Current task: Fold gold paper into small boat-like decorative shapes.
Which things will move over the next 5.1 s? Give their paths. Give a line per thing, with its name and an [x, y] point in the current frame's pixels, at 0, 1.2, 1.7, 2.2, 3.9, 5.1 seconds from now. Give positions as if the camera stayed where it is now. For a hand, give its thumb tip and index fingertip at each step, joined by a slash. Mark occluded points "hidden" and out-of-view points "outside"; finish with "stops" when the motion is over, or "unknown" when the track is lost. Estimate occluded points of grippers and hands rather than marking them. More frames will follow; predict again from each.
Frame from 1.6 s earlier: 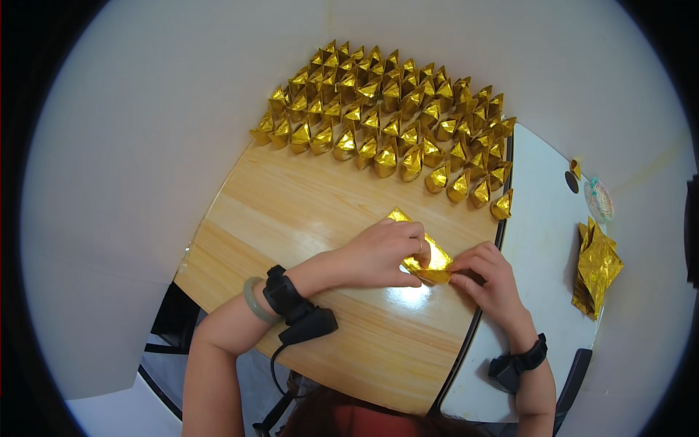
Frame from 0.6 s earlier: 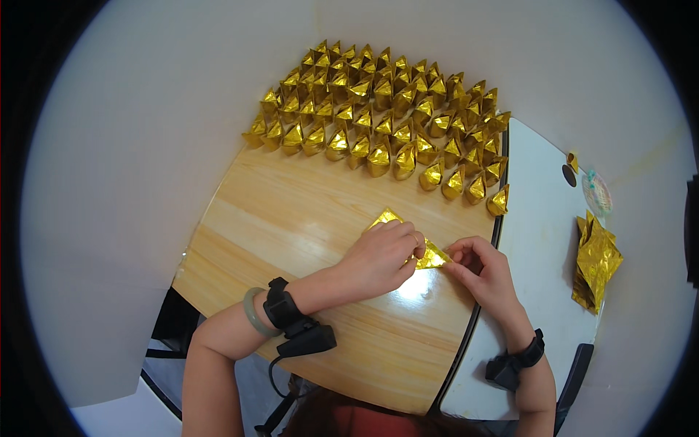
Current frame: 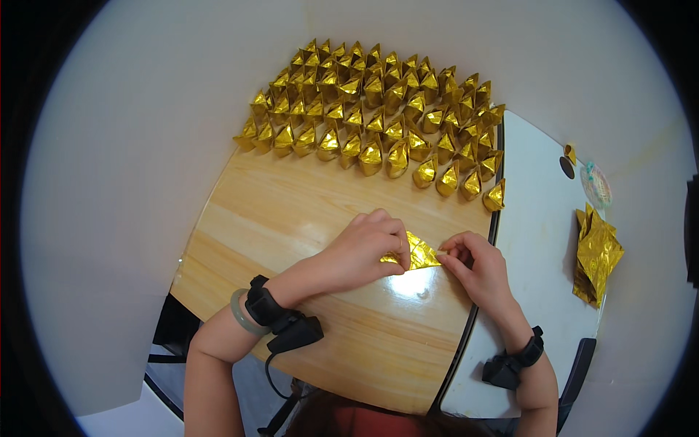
left hand: [401, 273]/[400, 268] [391, 256]/[395, 250] [391, 257]/[399, 254] [374, 242]/[389, 250] [408, 273]/[427, 262] [413, 271]/[424, 264]
right hand: [441, 258]/[448, 250] [427, 301]/[419, 287] [444, 272]/[443, 241] [444, 273]/[439, 249] [442, 252]/[451, 243] [451, 250]/[461, 239]

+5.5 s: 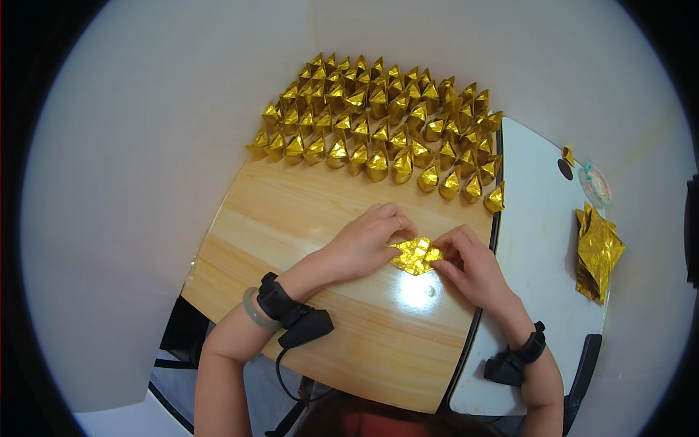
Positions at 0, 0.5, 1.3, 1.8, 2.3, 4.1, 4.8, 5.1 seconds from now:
left hand: [398, 249]/[413, 235] [396, 264]/[397, 244] [402, 263]/[420, 237] [396, 269]/[418, 236] [393, 274]/[420, 234] [408, 260]/[401, 256] [412, 266]/[409, 259] [408, 262]/[409, 255]
right hand: [433, 268]/[439, 249] [436, 267]/[439, 240] [425, 291]/[425, 247] [445, 299]/[455, 242] [429, 284]/[428, 252] [439, 261]/[445, 249] [427, 260]/[440, 245] [428, 259]/[440, 245]

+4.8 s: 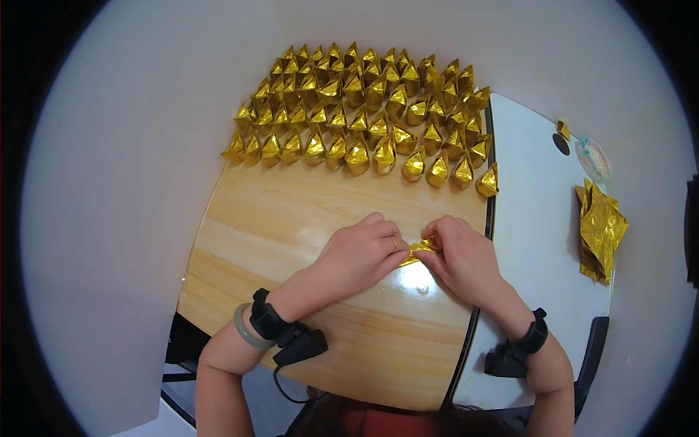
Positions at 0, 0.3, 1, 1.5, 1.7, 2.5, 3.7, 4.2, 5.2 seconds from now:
gold foil paper piece: [416, 251] [408, 257] [411, 254] [425, 251] [422, 251] [415, 251] [419, 268] stops
left hand: [403, 262]/[400, 254] [399, 258]/[400, 250] [402, 270]/[407, 247] [399, 269]/[418, 252] [396, 259]/[415, 251] [400, 274]/[416, 249] [420, 256]/[412, 252] [416, 256]/[410, 251] [409, 256]/[401, 254]
right hand: [419, 254]/[432, 237] [420, 252]/[431, 237] [421, 248]/[437, 231] [444, 247]/[453, 224] [439, 268]/[448, 239] [430, 278]/[430, 267] [431, 262]/[440, 252] [436, 282]/[437, 274] [443, 282]/[439, 263]

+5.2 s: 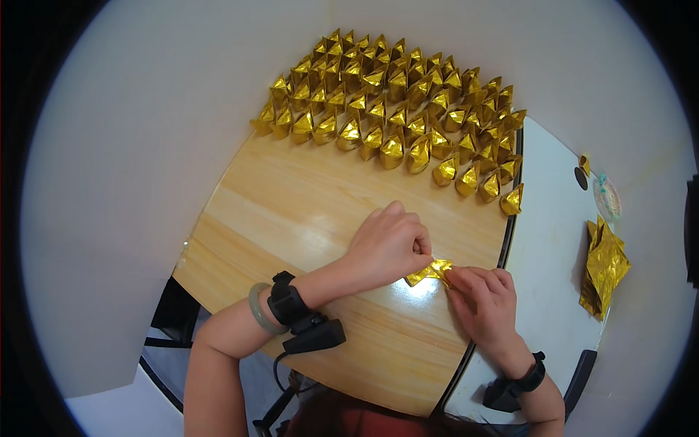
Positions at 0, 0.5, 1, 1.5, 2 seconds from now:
left hand: [424, 258]/[417, 255] [422, 260]/[415, 257] [424, 259]/[415, 254] [422, 255]/[414, 249] [420, 288]/[421, 250]
right hand: [453, 289]/[455, 269] [458, 290]/[453, 275] [462, 291]/[457, 274] [440, 279]/[444, 250] [442, 275]/[448, 258]

